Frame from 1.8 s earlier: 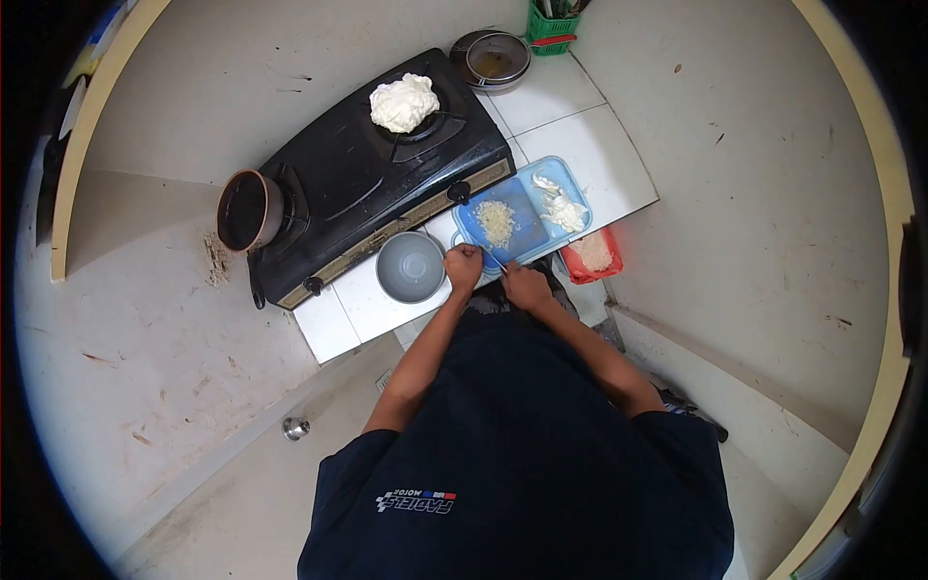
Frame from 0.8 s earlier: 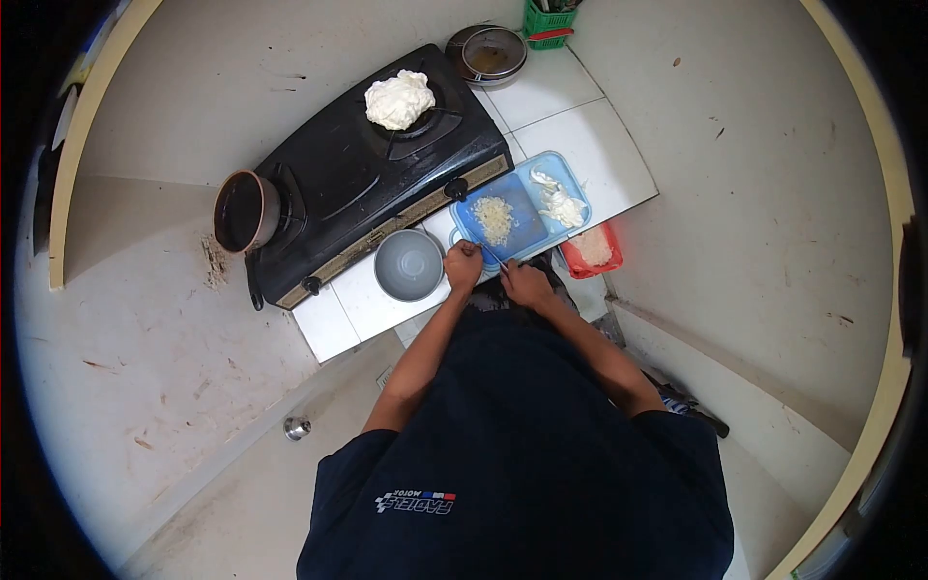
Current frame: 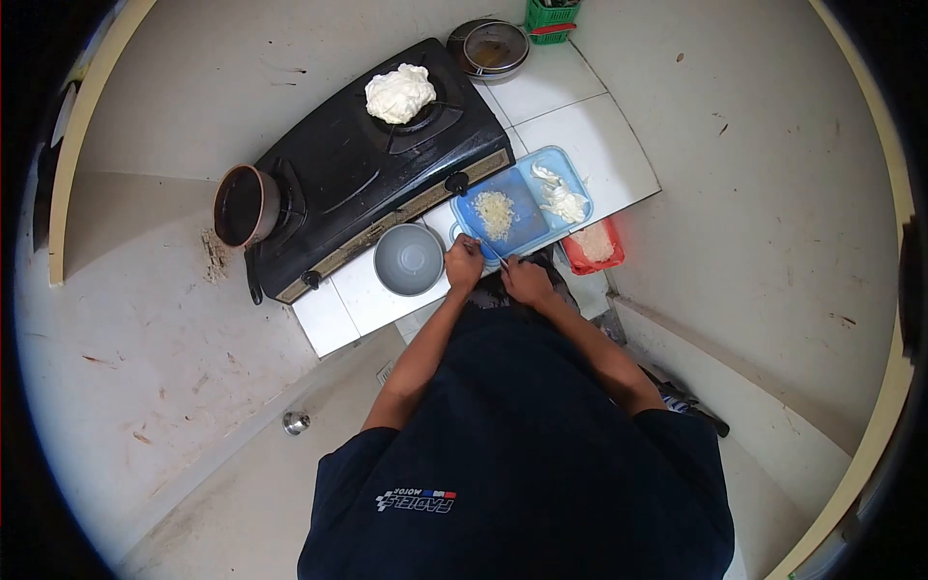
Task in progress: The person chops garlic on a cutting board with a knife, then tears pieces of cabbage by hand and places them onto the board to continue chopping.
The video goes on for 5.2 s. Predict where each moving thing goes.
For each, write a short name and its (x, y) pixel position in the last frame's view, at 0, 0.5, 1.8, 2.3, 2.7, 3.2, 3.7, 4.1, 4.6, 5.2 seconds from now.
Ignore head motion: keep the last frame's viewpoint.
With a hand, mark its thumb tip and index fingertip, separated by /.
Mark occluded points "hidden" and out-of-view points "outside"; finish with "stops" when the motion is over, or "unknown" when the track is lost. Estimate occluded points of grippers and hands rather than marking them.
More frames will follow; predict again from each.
kitchen knife with dark red handle: (502, 260) (501, 257) (509, 261) (508, 265) (507, 266) (512, 236) (522, 224) (551, 229) (519, 222) (527, 221)
left hand: (476, 240)/(472, 243) (476, 242)/(472, 244) (477, 243)/(472, 244) (476, 247)/(473, 245) (475, 248)/(472, 247) (478, 242)/(475, 239) (508, 247)/(521, 213) (488, 228)/(497, 192) (468, 214)/(468, 194) (494, 241)/(500, 213)
right hand: (503, 271)/(513, 265) (502, 271)/(513, 265) (512, 277)/(522, 270) (512, 280)/(522, 270) (512, 279)/(523, 270) (517, 249)/(530, 245) (538, 237)/(546, 229) (562, 238)/(573, 233) (527, 230)/(536, 220) (531, 229)/(542, 216)

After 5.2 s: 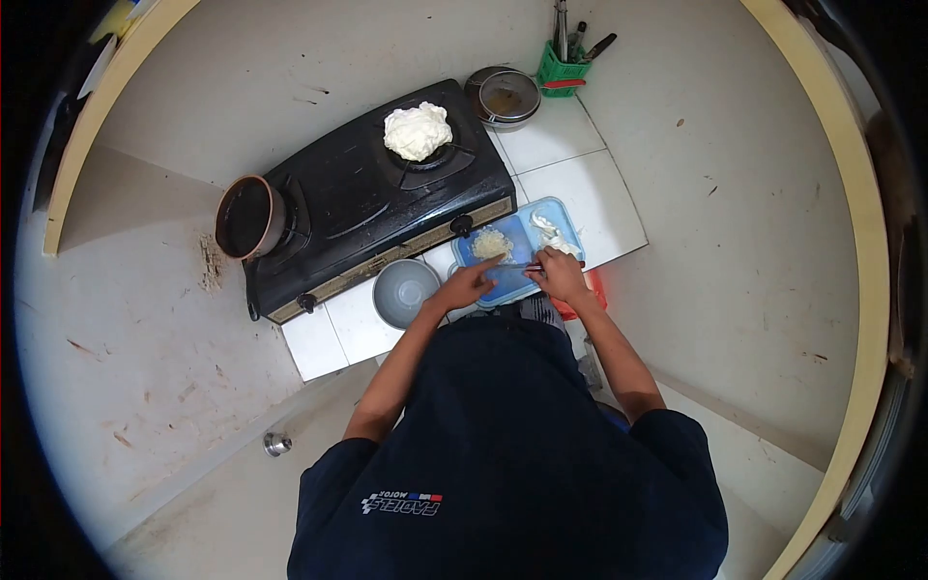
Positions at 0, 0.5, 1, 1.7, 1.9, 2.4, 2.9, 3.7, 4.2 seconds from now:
kitchen knife with dark red handle: (525, 267) (536, 261) (558, 296) (601, 300) (607, 302) (603, 294) (554, 266) (543, 253) (536, 254)
small white cabbage leaf piece: (563, 246) (563, 246) (563, 246) (571, 255) (572, 256) (545, 233) (503, 257) (496, 272) (498, 265)
left hand: (494, 284)/(502, 258) (486, 281)/(495, 247) (509, 274)/(518, 258) (564, 268)/(581, 253) (564, 265)/(575, 255) (547, 232)/(542, 222) (515, 273)/(502, 241) (499, 275)/(497, 265) (487, 261)/(505, 266)
right hand: (529, 275)/(540, 263) (546, 275)/(557, 265) (561, 306)/(572, 308) (603, 310)/(609, 317) (609, 311)/(614, 317) (606, 305)/(609, 310) (556, 274)/(559, 277) (544, 269)/(551, 251) (546, 280)/(552, 257)

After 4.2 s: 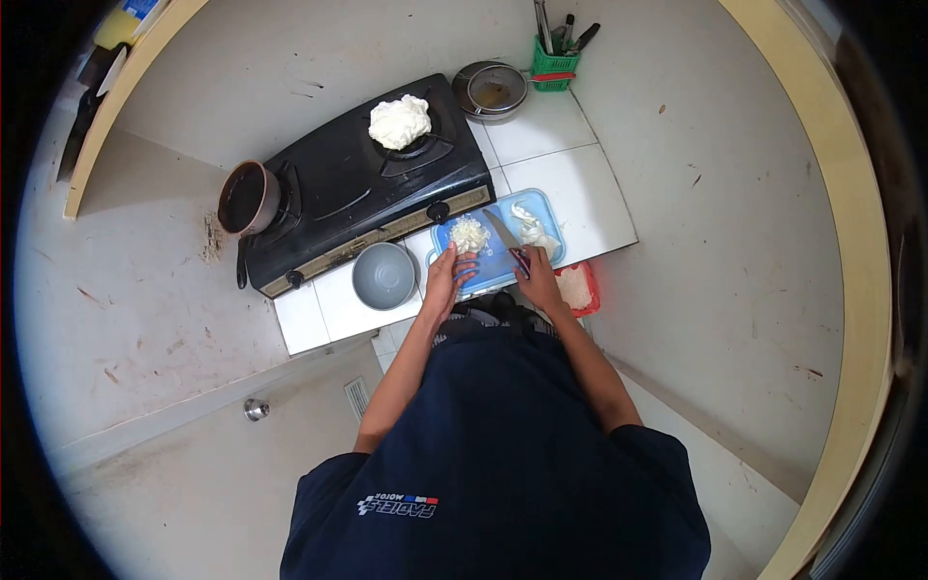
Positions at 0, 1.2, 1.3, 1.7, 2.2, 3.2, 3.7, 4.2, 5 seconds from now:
kitchen knife with dark red handle: (510, 244) (493, 221) stops
small white cabbage leaf piece: (463, 249) (399, 232) (382, 230) (364, 233) (385, 220) (480, 255) (481, 262) (466, 273) (457, 254)
left hand: (450, 244)/(470, 251) (381, 235)/(380, 228) (364, 246)/(362, 236) (337, 250)/(329, 241) (367, 228)/(366, 214) (480, 255)/(478, 240) (473, 270)/(481, 254) (461, 275)/(466, 262) (456, 260)/(456, 250)
right hand: (518, 270)/(525, 246) (410, 233)/(409, 222) (395, 231)/(397, 220) (385, 233)/(386, 222) (397, 233)/(403, 219) (487, 271)/(486, 256) (480, 270)/(487, 245) (471, 282)/(469, 258) (464, 268)/(464, 249)

